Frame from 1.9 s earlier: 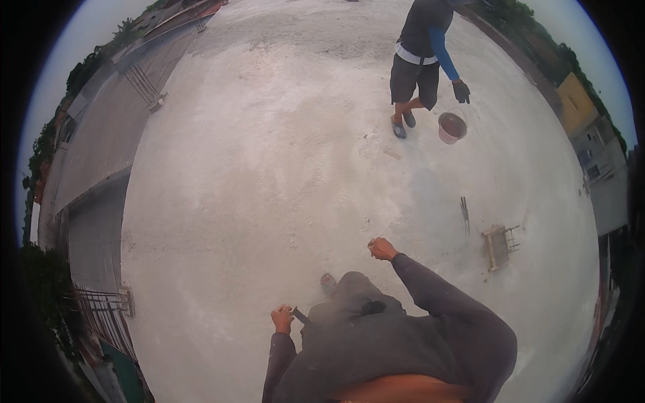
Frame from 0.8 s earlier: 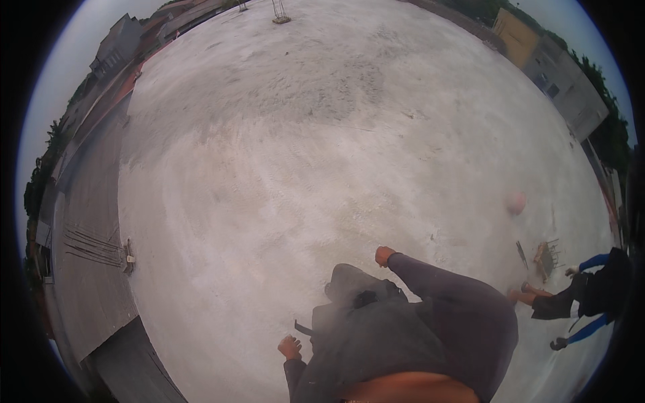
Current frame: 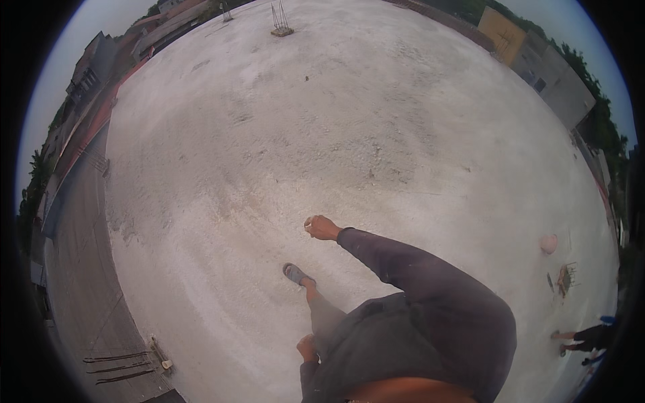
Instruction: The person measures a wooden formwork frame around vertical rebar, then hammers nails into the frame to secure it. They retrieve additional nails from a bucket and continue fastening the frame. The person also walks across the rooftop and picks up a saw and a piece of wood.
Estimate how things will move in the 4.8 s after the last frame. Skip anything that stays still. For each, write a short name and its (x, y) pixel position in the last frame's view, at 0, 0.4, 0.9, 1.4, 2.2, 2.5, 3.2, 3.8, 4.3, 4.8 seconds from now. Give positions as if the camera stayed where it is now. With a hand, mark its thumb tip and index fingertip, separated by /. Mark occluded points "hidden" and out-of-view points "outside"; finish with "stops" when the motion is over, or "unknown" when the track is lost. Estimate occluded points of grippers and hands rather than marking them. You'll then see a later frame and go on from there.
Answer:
left hand: (312, 339)/(311, 338) (211, 273)/(214, 273) (179, 188)/(182, 190) (165, 137)/(167, 139) (179, 74)/(179, 77) (178, 64)/(178, 67) (208, 34)/(208, 36) (218, 20)/(218, 22) (237, 11)/(237, 12) (250, 2)/(250, 3)
right hand: (316, 234)/(316, 235) (326, 224)/(329, 228) (241, 135)/(245, 136) (206, 99)/(208, 102) (208, 53)/(208, 55) (218, 53)/(219, 54) (228, 23)/(229, 24) (243, 24)/(243, 25) (260, 2)/(260, 3) (267, 5)/(267, 5)

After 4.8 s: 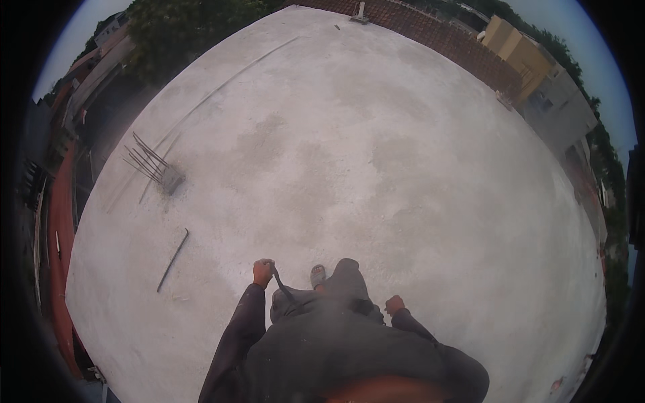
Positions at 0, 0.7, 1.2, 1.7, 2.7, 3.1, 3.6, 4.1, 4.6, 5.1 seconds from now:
dark metal pincers: (338, 27) (338, 27) (338, 27) (338, 27) (338, 27) (338, 27) (338, 27) (339, 30) (334, 28) (315, 22)
left hand: (272, 265)/(274, 266) (277, 137)/(278, 141) (283, 79)/(283, 82) (289, 46)/(287, 47) (303, 4)/(302, 7) (322, 7)/(318, 9) stops
right hand: (384, 305)/(386, 306) (366, 126)/(368, 130) (357, 99)/(359, 102) (356, 62)/(358, 63) (351, 24)/(352, 25) (346, 19)/(346, 20) (341, 25)/(343, 25) (340, 31)/(342, 30) (331, 27)/(336, 29) (314, 19)/(317, 22)

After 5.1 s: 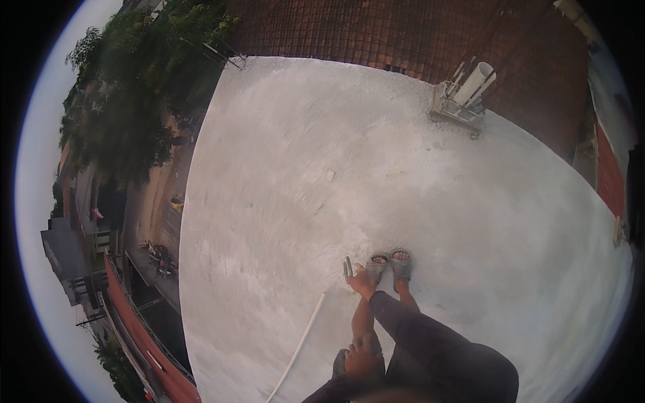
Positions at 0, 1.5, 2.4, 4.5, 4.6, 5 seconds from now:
left hand: (381, 354)/(366, 336) (534, 362)/(533, 355) outside/(539, 400) unknown
right hand: (346, 276)/(358, 267) outside outside unknown

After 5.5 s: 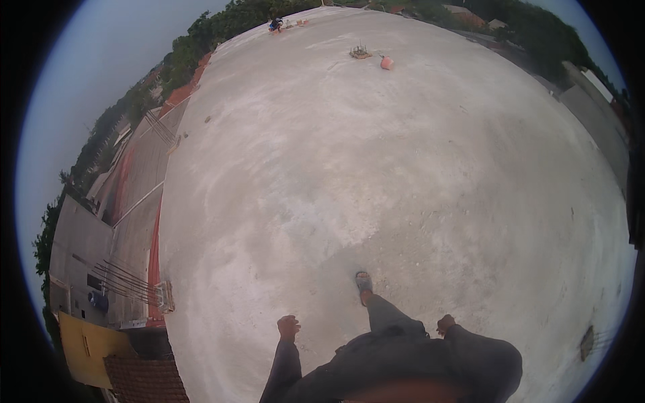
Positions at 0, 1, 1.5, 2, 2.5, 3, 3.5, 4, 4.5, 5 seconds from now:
left hand: (292, 316)/(296, 315) (247, 143)/(249, 145) (256, 120)/(258, 121) (250, 86)/(251, 88) (259, 78)/(258, 78) (255, 63)/(256, 63) (260, 53)/(260, 54) (262, 48)/(263, 48) (266, 39)/(267, 40) (265, 39)/(266, 40)
right hand: (435, 324)/(436, 328) (333, 153)/(334, 155) (303, 83)/(303, 84) (299, 81)/(300, 81) (292, 56)/(293, 57) (289, 53)/(289, 54) (289, 49)/(289, 48) (284, 39)/(284, 39) (289, 37)/(289, 37) (282, 29)/(282, 30)

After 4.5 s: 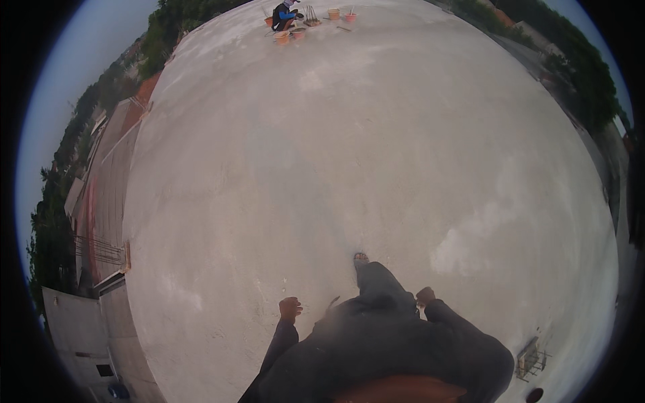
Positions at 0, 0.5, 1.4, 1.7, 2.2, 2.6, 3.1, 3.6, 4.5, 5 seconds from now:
left hand: (295, 298)/(299, 297) (270, 222)/(274, 223) (232, 93)/(234, 94) (218, 77)/(220, 78) (219, 53)/(220, 54) (221, 47)/(223, 48) (218, 31)/(219, 32) (222, 27)/(222, 29) (232, 12)/(233, 13) (233, 11)/(233, 11)
right hand: (416, 297)/(417, 302) (339, 120)/(339, 121) (283, 55)/(285, 55) (264, 54)/(266, 53) (265, 44)/(266, 44) (249, 25)/(249, 25) (251, 25)/(251, 26) (246, 13)/(247, 14) (254, 9)/(254, 9) (255, 2)/(255, 2)

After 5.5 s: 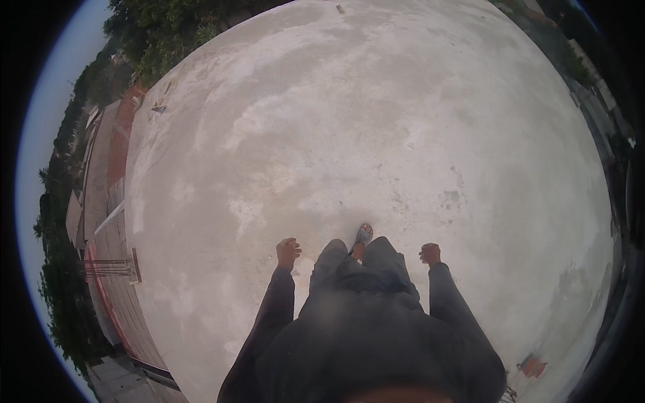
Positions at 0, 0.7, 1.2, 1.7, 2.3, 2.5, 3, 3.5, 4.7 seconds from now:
left hand: (296, 244)/(297, 241) (408, 150)/(407, 152) (463, 347)/(462, 345) (489, 343)/(486, 343) (440, 350)/(437, 350) (392, 349)/(388, 347) (393, 338)/(393, 336) (362, 308)/(366, 305) (229, 150)/(231, 151)
right hand: (420, 248)/(422, 254) (329, 351)/(327, 350) (389, 369)/(387, 365) (373, 393)/(372, 391) outside (461, 395)/(460, 394) (488, 321)/(485, 322) (469, 234)/(471, 235) (290, 74)/(292, 73)

